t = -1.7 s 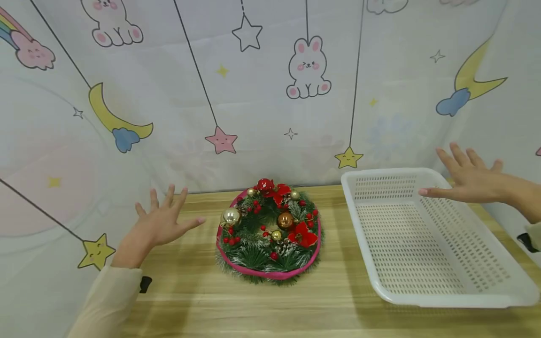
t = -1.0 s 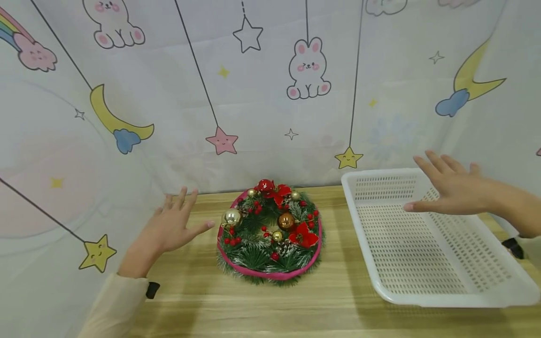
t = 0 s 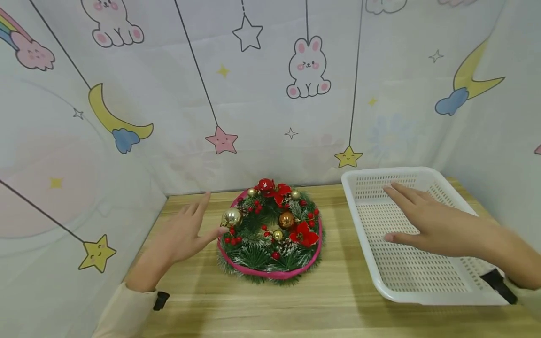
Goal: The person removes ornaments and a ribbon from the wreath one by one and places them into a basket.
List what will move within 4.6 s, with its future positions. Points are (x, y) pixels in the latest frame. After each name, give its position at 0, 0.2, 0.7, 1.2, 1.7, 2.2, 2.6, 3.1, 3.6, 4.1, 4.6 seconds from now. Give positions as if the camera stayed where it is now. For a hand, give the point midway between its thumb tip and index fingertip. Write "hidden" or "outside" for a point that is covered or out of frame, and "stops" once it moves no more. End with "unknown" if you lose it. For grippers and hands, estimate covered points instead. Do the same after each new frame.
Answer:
left hand: (215, 209) (218, 212) (224, 225) (227, 226) (235, 233) (240, 238) (244, 244) (248, 248) (250, 253) stops
right hand: (376, 211) (367, 218) unknown

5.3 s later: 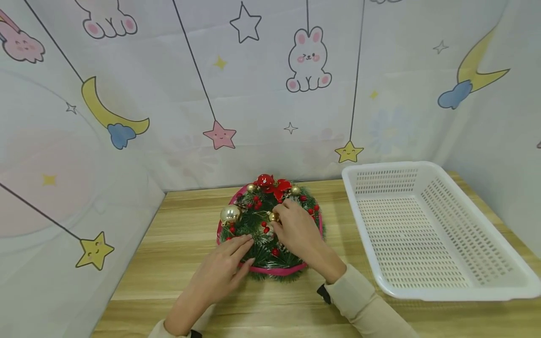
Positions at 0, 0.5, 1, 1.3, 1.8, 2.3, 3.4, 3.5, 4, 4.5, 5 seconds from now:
small shiny gold ball ornament: (274, 217) (274, 214) (283, 211) (295, 206) (323, 198) (343, 190) (366, 180) (367, 178) (373, 173) (378, 171) (379, 177)
left hand: (251, 249) (253, 245) (255, 240) (257, 240) (261, 241) (264, 243) (264, 245) stops
right hand: (268, 219) (269, 215) (278, 211) (289, 209) (316, 199) (335, 194) (360, 181) (361, 179) (367, 173) (370, 172) (372, 176)

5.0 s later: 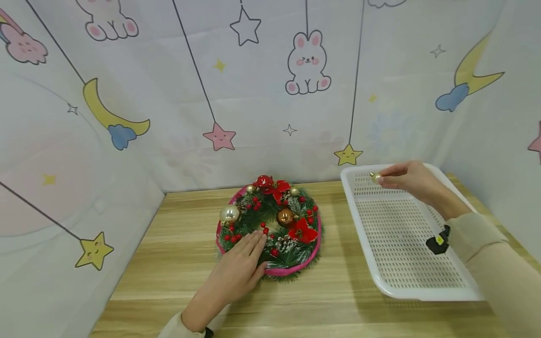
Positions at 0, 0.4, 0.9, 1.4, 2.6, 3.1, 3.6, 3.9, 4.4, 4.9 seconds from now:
small shiny gold ball ornament: (377, 178) (376, 188) (378, 197) (368, 206) stops
right hand: (370, 178) (369, 187) (371, 196) (374, 192) (349, 174) (327, 172) (303, 179) (292, 187) (279, 203) (276, 214)

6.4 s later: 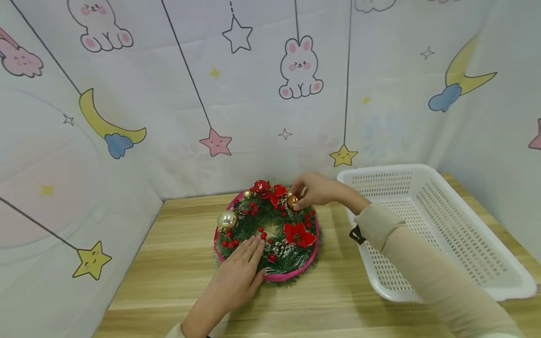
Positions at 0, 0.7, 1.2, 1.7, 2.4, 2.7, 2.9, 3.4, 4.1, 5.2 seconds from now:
copper ball ornament: (294, 201) (312, 192) (324, 188) (338, 184) (360, 177) (370, 176) (373, 179) (378, 187) (386, 196) (390, 198)
right hand: (287, 202) (306, 192) (318, 188) (332, 184) (355, 177) (364, 177) (367, 180) (372, 186) (380, 195) (373, 182)

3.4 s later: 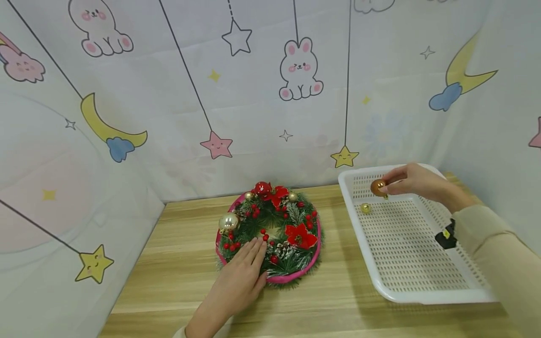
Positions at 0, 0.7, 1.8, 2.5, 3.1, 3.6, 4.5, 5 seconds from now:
copper ball ornament: (380, 188) (387, 196) (391, 199) stops
right hand: (373, 186) (381, 196) (374, 182) (343, 178) (314, 178) (293, 181) (284, 192) (285, 196)

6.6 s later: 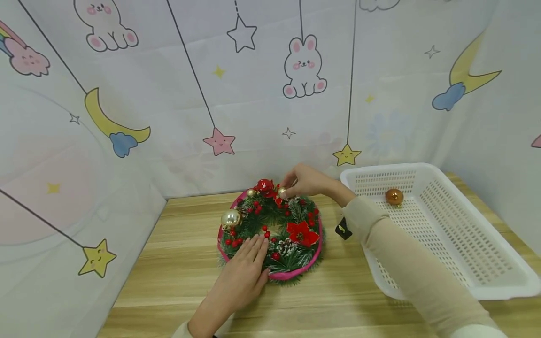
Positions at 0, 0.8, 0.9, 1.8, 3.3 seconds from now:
small matte gold ball ornament: (283, 193) (291, 191) (293, 191) (333, 186) (377, 189)
right hand: (277, 194) (284, 192) (287, 191) (326, 186) (368, 190)

